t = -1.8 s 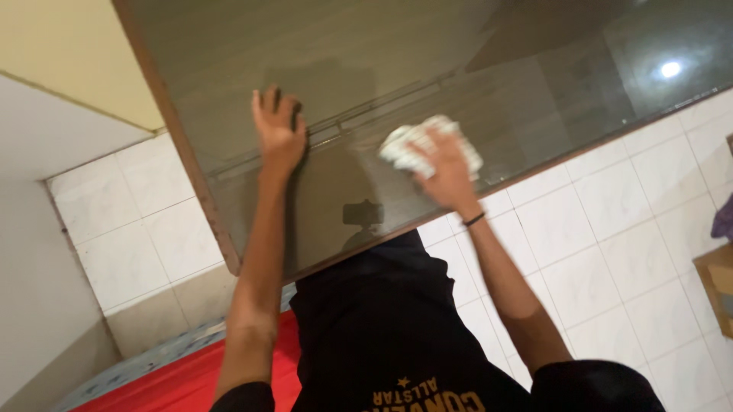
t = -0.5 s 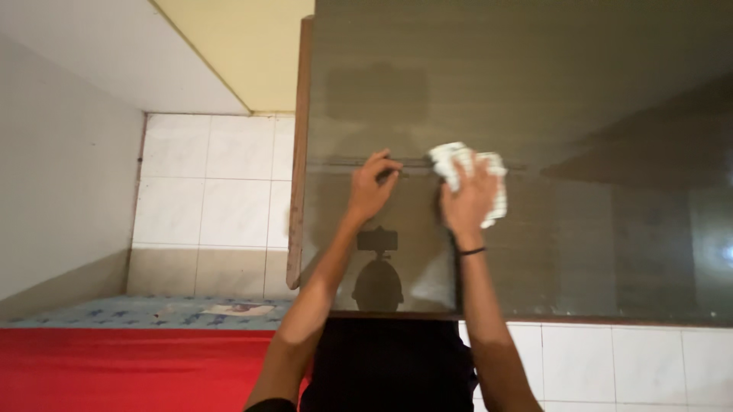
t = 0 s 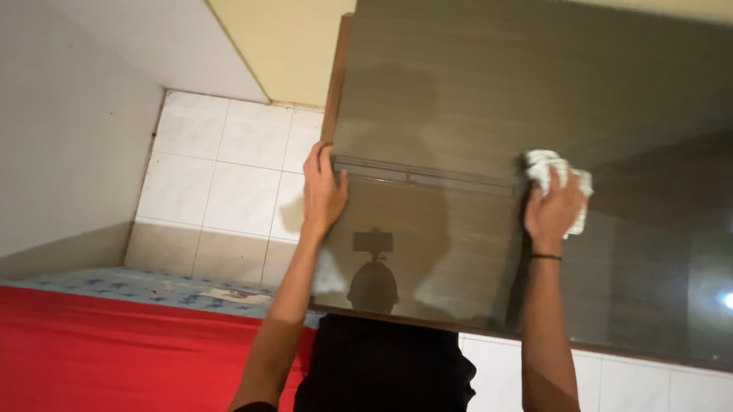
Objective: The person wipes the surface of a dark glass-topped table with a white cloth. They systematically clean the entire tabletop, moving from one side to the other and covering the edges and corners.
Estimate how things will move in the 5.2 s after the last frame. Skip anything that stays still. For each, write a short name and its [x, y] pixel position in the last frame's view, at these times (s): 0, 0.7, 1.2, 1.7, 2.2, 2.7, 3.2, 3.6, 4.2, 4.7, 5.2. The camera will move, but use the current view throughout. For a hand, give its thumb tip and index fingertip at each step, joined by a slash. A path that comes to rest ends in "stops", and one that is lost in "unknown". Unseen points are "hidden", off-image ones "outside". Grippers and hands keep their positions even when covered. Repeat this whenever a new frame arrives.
white checked cloth: [559, 190] [385, 144] [360, 132] [379, 111] [425, 63] [373, 42] outside [348, 108] [365, 153] [399, 153] [375, 236]
left hand: [344, 172]/[330, 147] [347, 169]/[323, 141] [350, 164]/[328, 140] [344, 158]/[324, 134] [348, 160]/[326, 139] [345, 155]/[321, 127] [344, 155]/[315, 123] [336, 150]/[305, 122] [326, 150]/[314, 132] [302, 157]/[324, 152] [323, 164]/[317, 149]
right hand: [535, 184]/[550, 164] [374, 155]/[367, 129] [348, 145]/[341, 121] [364, 121]/[358, 98] [404, 70]/[406, 48] [356, 62]/[352, 32] outside [337, 135]/[322, 108] [353, 173]/[335, 148] [378, 165]/[375, 139] [369, 246]/[357, 222]

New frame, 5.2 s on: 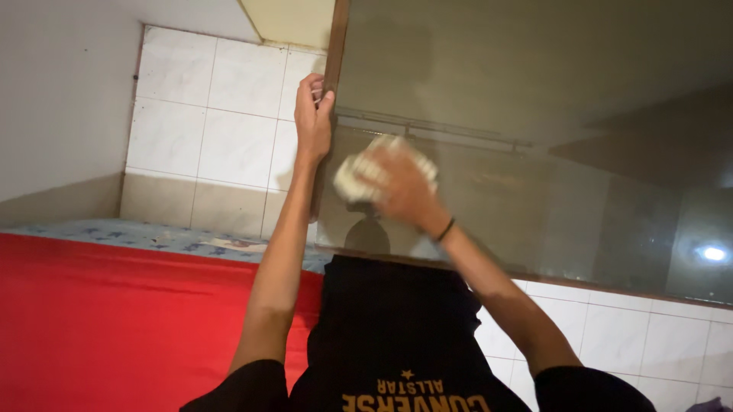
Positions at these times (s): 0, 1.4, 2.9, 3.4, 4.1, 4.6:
white checked cloth: [386, 171] [545, 173] [425, 141] [606, 131] [568, 160] [463, 129]
left hand: [329, 93]/[322, 76] [364, 108]/[362, 98] [372, 112]/[363, 92] [373, 117]/[362, 97] [364, 106]/[364, 92] [369, 106]/[366, 93]
right hand: [379, 182]/[367, 155] [517, 189]/[530, 157] [406, 161]/[402, 130] [580, 120]/[604, 104] [543, 160]/[565, 144] [439, 136]/[449, 112]

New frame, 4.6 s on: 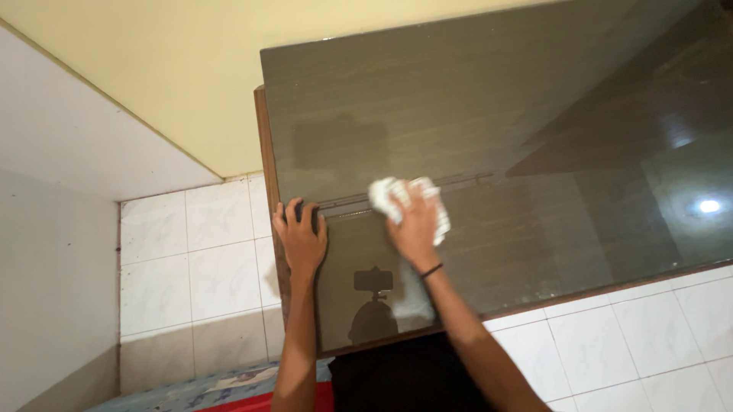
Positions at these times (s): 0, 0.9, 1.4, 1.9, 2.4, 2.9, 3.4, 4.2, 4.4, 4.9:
white checked cloth: [411, 206] [423, 200] [521, 177] [368, 211] [543, 180] [374, 208] [576, 192] [492, 137] [521, 134] [326, 182]
right hand: [392, 218]/[393, 195] [404, 213]/[403, 189] [498, 180]/[509, 160] [363, 233]/[357, 209] [516, 180]/[529, 163] [363, 230]/[354, 207] [548, 189]/[563, 173] [475, 144]/[478, 123] [500, 137]/[511, 117] [319, 204]/[305, 184]

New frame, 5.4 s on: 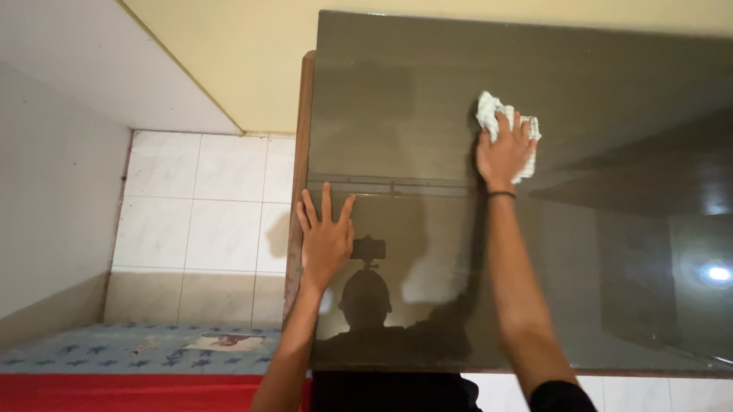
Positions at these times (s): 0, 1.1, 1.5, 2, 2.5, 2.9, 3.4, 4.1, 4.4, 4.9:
white checked cloth: [510, 134] [521, 76] [353, 105] [458, 57] [417, 46] [465, 52] [365, 39] [561, 71] [525, 80] [605, 160]
left hand: [348, 223]/[351, 195] [354, 204]/[345, 183] [325, 131]/[322, 115] [336, 141]/[330, 125] [336, 141]/[331, 127] [336, 140]/[329, 124] [335, 138]/[329, 123] [330, 160]/[325, 147] [333, 160]/[328, 149] [339, 158]/[336, 143]
right hand: [483, 130]/[497, 111] [497, 75]/[515, 54] [335, 124]/[328, 98] [425, 50]/[451, 30] [399, 52]/[401, 28] [439, 45]/[455, 22] [343, 46]/[345, 23] [542, 63]/[557, 45] [501, 74]/[518, 54] [583, 153]/[603, 134]

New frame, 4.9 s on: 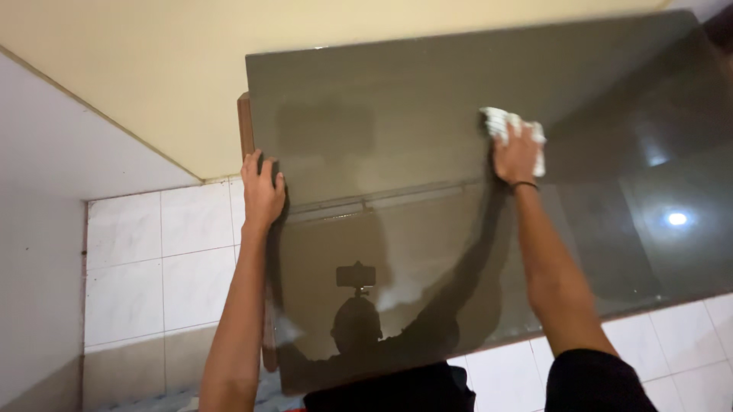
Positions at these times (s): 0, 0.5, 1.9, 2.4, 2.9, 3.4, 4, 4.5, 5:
white checked cloth: [515, 137] [423, 210] [539, 281] [609, 278] [562, 285] [632, 263] [723, 227] outside [732, 176]
left hand: [280, 176]/[274, 163] [358, 200]/[355, 184] [375, 216]/[373, 204] [392, 223]/[385, 207] [545, 290]/[544, 280] [621, 291]/[629, 261] [718, 260]/[724, 230] outside outside
right hand: [497, 135]/[509, 117] [412, 222]/[411, 199] [516, 292]/[534, 270] [588, 282]/[608, 267] [554, 309]/[559, 285] [635, 287]/[635, 263] [723, 254]/outside outside outside

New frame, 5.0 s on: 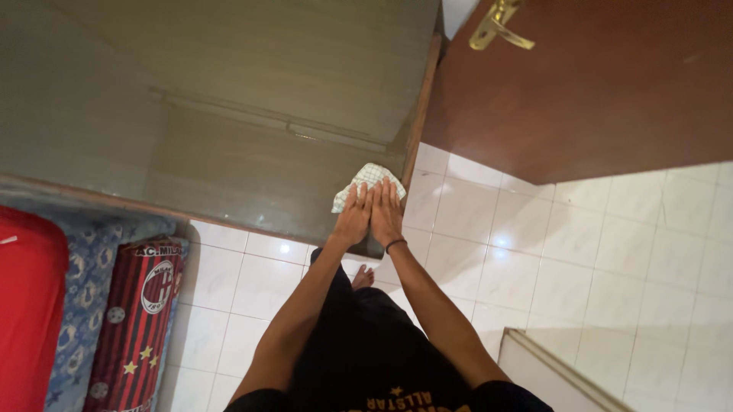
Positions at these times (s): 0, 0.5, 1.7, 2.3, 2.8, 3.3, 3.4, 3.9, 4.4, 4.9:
white checked cloth: [369, 188] [395, 119] [425, 16] [393, 104] [366, 188] [356, 238] [354, 239] [370, 218] [387, 126] [413, 32]
left hand: [366, 214]/[370, 188] [388, 143]/[395, 118] [420, 44]/[431, 20] [387, 126]/[399, 106] [364, 210]/[371, 188] [351, 261]/[359, 239] [347, 259]/[360, 238] [360, 239]/[375, 218] [374, 148]/[392, 125] [406, 58]/[416, 33]
right hand: [374, 203]/[380, 182] [396, 137]/[405, 114] [421, 41]/[438, 11] [395, 126]/[406, 101] [369, 211]/[378, 185] [358, 259]/[368, 234] [351, 260]/[365, 236] [365, 237]/[382, 212] [381, 142]/[399, 115] [414, 54]/[425, 25]

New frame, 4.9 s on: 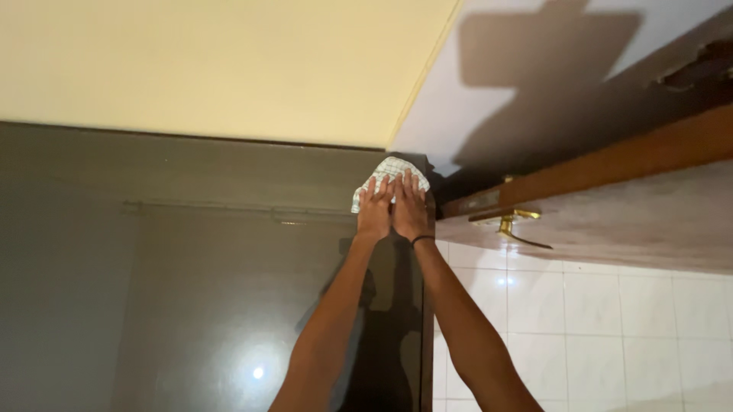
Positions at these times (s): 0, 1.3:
white checked cloth: [391, 183] [299, 215]
left hand: [390, 206]/[394, 182] [295, 242]/[297, 215]
right hand: [397, 203]/[400, 175] [303, 235]/[309, 206]

